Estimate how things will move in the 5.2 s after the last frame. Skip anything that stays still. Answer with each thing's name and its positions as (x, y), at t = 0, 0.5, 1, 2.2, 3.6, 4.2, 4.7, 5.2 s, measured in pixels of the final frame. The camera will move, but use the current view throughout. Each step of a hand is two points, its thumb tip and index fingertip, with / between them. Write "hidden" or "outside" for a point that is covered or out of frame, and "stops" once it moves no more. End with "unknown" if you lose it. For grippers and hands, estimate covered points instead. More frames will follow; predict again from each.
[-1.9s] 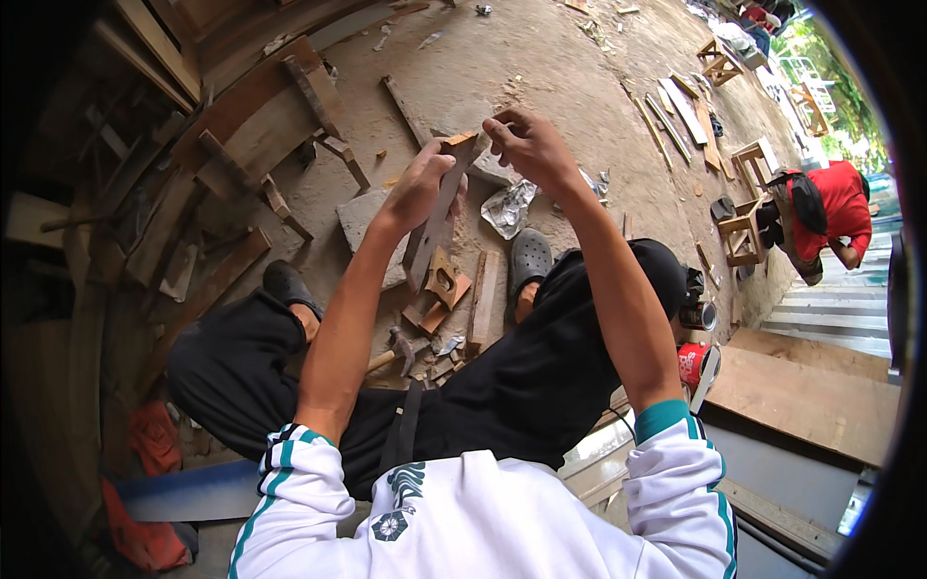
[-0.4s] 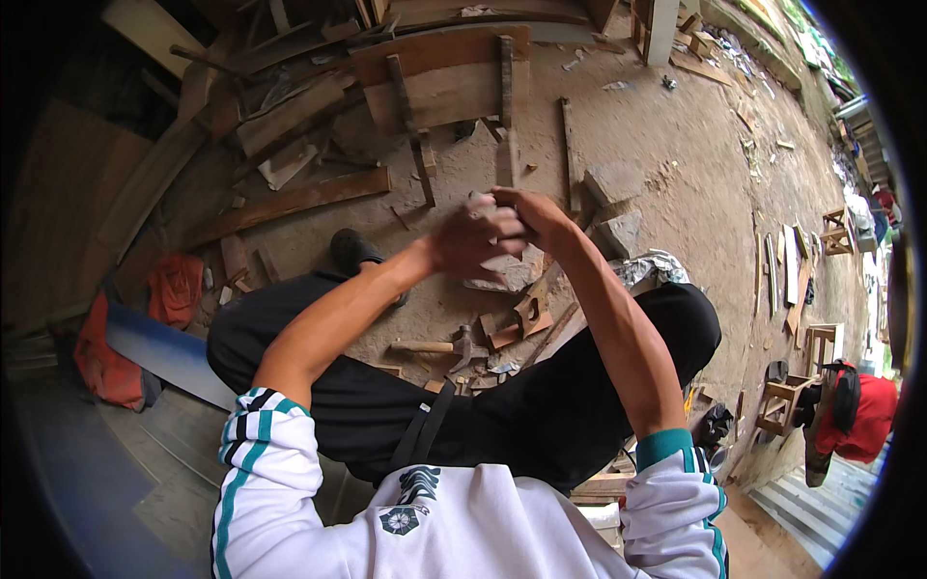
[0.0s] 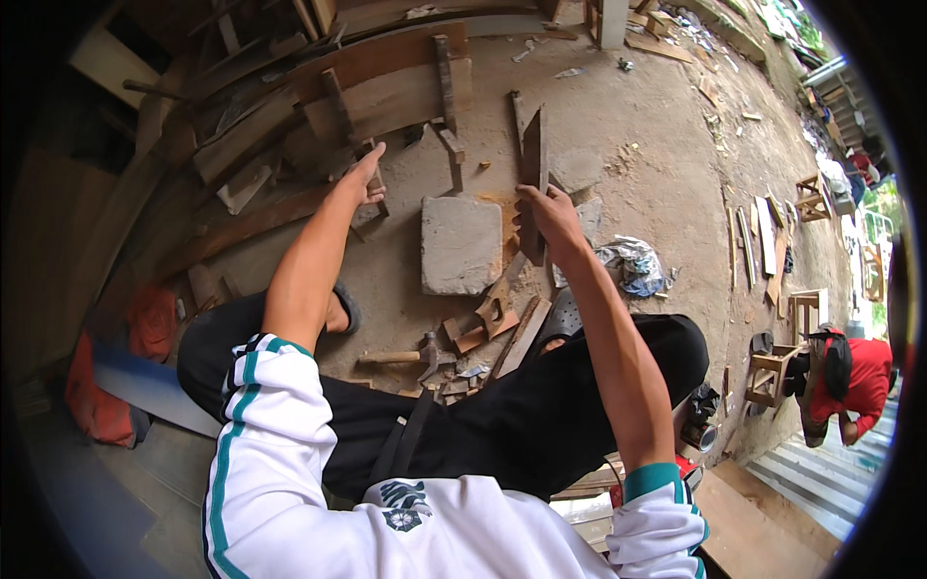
thick dark wooden batten: (535, 185) (546, 198) (525, 200) (372, 167) (367, 163) (358, 166) (349, 171) (353, 174)
wooden panel with attached legs: (388, 87) (382, 86) (373, 109) (367, 103) (350, 117) (363, 106) (380, 103) (386, 107)
left hand: (384, 142)/(375, 169) (377, 160)/(377, 170) (392, 187)/(392, 197) (355, 145)/(318, 131) (350, 139)/(278, 141) (342, 121)/(259, 146) (332, 127)/(250, 148) (321, 134)/(251, 142)
right hand: (519, 188)/(521, 195) (534, 220)/(536, 224) (517, 223)/(523, 228) (361, 183)/(368, 163) (391, 222)/(407, 221) (392, 220)/(401, 218) (383, 226)/(390, 219) (375, 234)/(400, 208)

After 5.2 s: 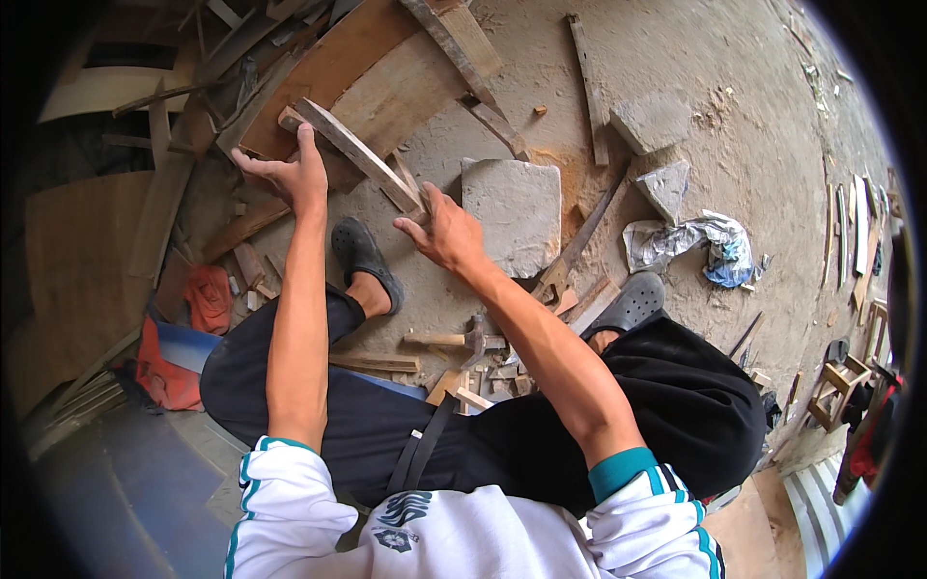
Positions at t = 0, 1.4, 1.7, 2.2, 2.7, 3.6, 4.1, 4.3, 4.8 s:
thick dark wooden batten: (362, 158) (355, 156) (358, 156) (371, 146) (377, 141) (385, 140) (371, 138) (373, 140) (364, 142)
wooden panel with attached legs: (369, 80) (372, 70) (373, 72) (379, 76) (382, 74) (392, 74) (385, 77) (387, 76) (376, 75)
left hand: (310, 121)/(236, 150) (313, 119)/(295, 89) (313, 118)/(297, 90) (328, 107)/(309, 73) (334, 96)/(317, 60) (327, 86)/(322, 56) (322, 92)/(316, 62) (325, 97)/(315, 66) (324, 118)/(307, 55)
right hand: (399, 225)/(431, 186) (389, 199)/(408, 205) (389, 199)/(412, 204) (412, 205)/(427, 195) (418, 206)/(436, 199) (427, 201)/(442, 198) (413, 196)/(430, 197) stops

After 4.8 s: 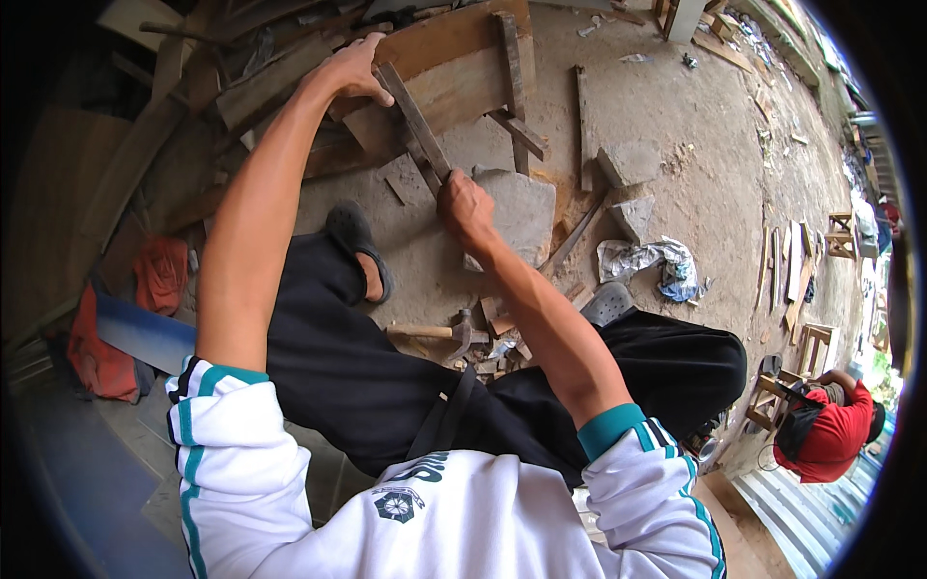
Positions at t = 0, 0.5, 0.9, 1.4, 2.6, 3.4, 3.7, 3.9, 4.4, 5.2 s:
thick dark wooden batten: (417, 123) (419, 130) (416, 131) (411, 134) (418, 131) (427, 132) (428, 133) (433, 133) (431, 133) (440, 136)
left hand: (387, 90)/(391, 29) (372, 110)/(414, 76) (394, 79)/(417, 71) (406, 76)/(418, 72) (388, 82)/(412, 73) (376, 102)/(406, 73) (374, 109)/(399, 78) (379, 104)/(403, 77) (386, 97)/(409, 72) (392, 101)/(415, 74)
right hand: (449, 186)/(456, 187) (451, 190)/(458, 186) (452, 194)/(462, 185) (454, 194)/(468, 191) (450, 189)/(464, 190) (454, 188)/(461, 188) (460, 184)/(467, 185) (465, 183)/(472, 183) (466, 180)/(477, 181) (472, 193)/(491, 173)

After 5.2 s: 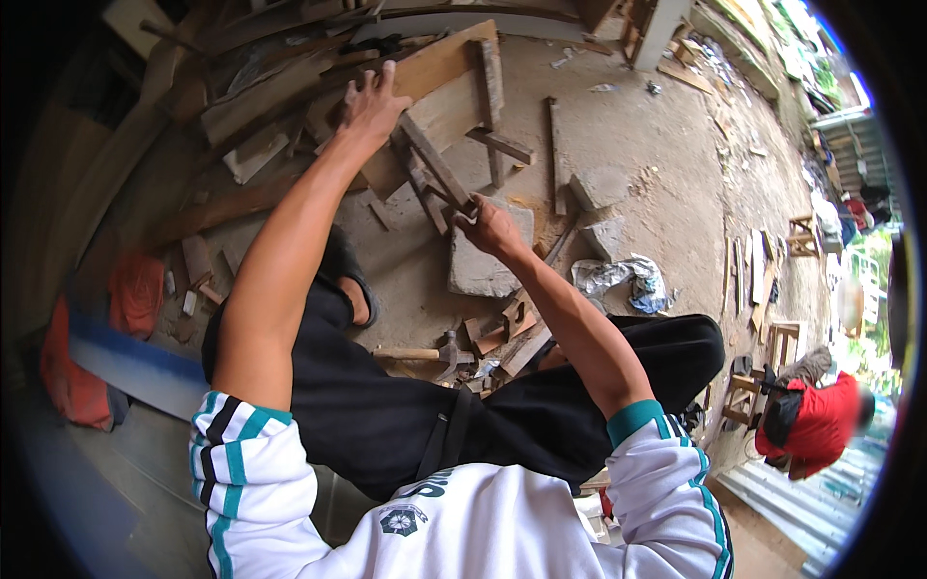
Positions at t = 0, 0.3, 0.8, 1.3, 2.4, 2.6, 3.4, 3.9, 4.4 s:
left hand: (381, 128)/(403, 102) (391, 113)/(396, 100) (425, 168)/(453, 143) (423, 201)/(448, 155) (402, 120)/(366, 151) (396, 122)/(363, 149) (403, 127)/(375, 150) (404, 124)/(371, 152) (425, 181)/(417, 159)
right hand: (455, 217)/(470, 198) (487, 231)/(506, 203) (541, 255)/(556, 229) (469, 212)/(481, 190) (449, 219)/(448, 206) (452, 220)/(447, 206) (446, 210)/(448, 212) (440, 208)/(448, 209) (438, 205)/(444, 205)

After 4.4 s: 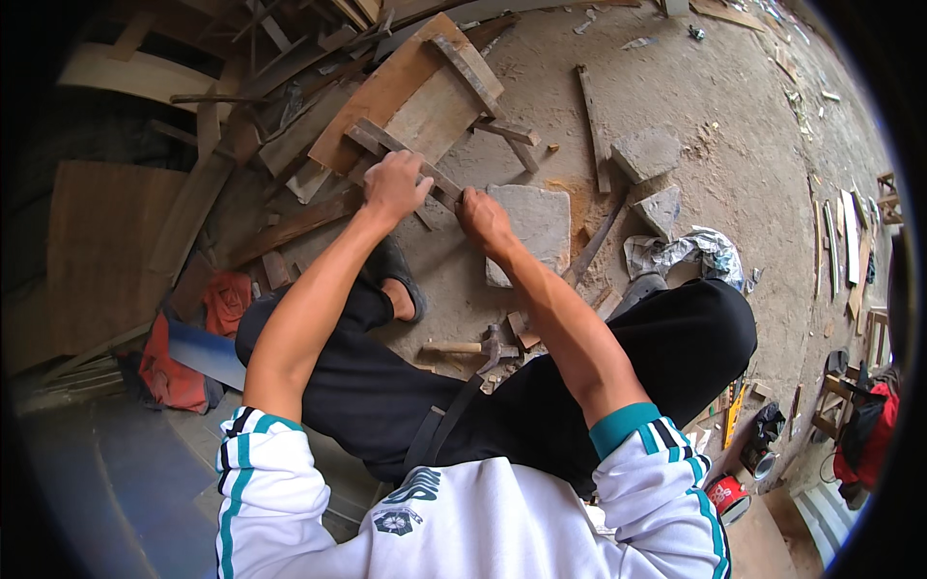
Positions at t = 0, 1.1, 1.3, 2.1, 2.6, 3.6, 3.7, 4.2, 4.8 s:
left hand: (430, 185)/(420, 165) (450, 196)/(455, 198) (450, 201)/(454, 196) (448, 198)/(456, 196) (456, 200)/(460, 202) (446, 190)/(449, 211) (451, 188)/(458, 210) (450, 181)/(465, 203) (438, 187)/(456, 197)
right hand: (459, 203)/(468, 201) (491, 233)/(501, 217) (496, 234)/(506, 220) (497, 237)/(506, 225) (507, 239)/(515, 225) (508, 210)/(518, 200) (523, 187)/(534, 175) (512, 144)/(537, 137) (504, 149)/(524, 153)

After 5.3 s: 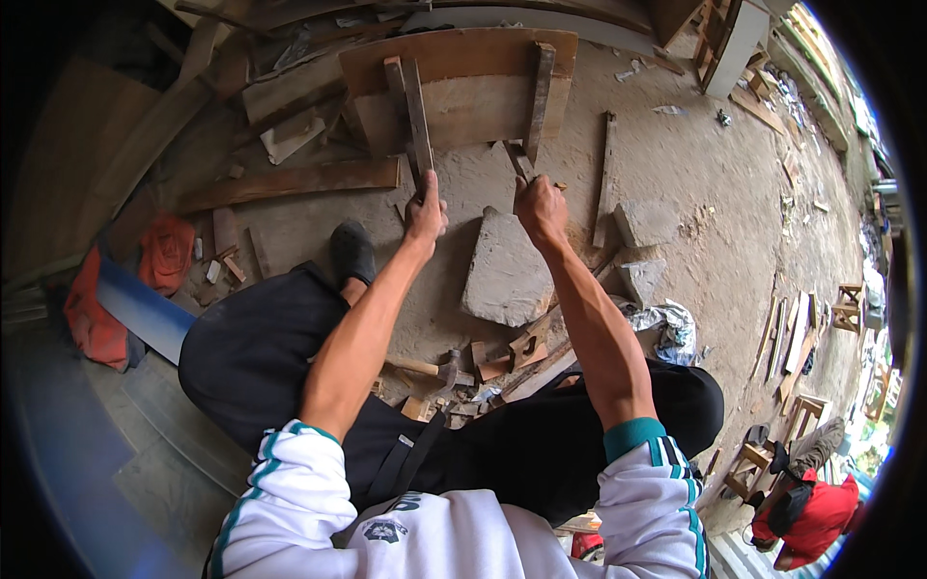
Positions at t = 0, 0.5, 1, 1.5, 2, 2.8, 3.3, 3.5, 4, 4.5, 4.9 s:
long narrow wooden batten: (605, 178) (605, 178) (605, 178) (605, 178) (605, 178) (605, 178) (605, 178) (610, 180) (638, 185) (648, 340) (613, 277)
left hand: (432, 171)/(442, 194) (407, 153)/(418, 175) (409, 159)/(395, 173) (413, 170)/(392, 173) (415, 170)/(390, 170) (444, 207)/(425, 230) (473, 262)/(464, 273) (479, 271)/(469, 274) (556, 252)/(547, 250) (703, 274)/(698, 254) (664, 284)/(657, 267)
right hand: (520, 179)/(535, 192) (504, 180)/(514, 184) (491, 180)/(513, 184) (494, 186)/(509, 193) (497, 189)/(512, 194) (571, 277)/(576, 277) (582, 237)/(604, 233) (585, 243)/(603, 240) (646, 209)/(653, 216) (730, 253)/(722, 239) (734, 257)/(716, 231)

